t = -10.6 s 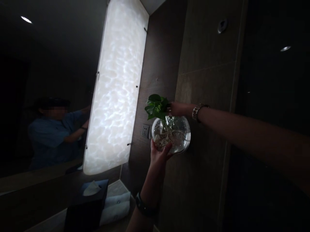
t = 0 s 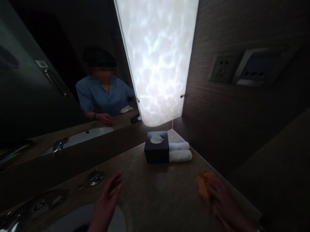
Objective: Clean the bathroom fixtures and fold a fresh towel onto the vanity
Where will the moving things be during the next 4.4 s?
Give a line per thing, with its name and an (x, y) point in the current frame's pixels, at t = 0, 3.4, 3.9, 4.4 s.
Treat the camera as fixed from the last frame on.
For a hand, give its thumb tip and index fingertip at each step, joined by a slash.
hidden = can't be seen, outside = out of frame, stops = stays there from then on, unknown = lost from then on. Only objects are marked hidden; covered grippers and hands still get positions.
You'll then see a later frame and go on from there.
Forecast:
orange cleaning cloth: (206, 187) hidden hidden outside

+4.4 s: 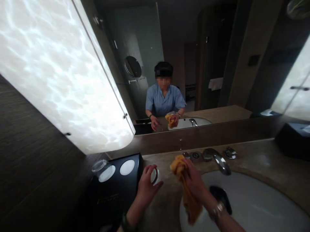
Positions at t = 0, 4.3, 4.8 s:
orange cleaning cloth: (186, 184) (186, 169) (197, 169)
clear drinking glass: (154, 175) (97, 190) (97, 190)
right hand: (176, 163)/(173, 155) (189, 179)/(181, 168) (201, 166)/(193, 157)

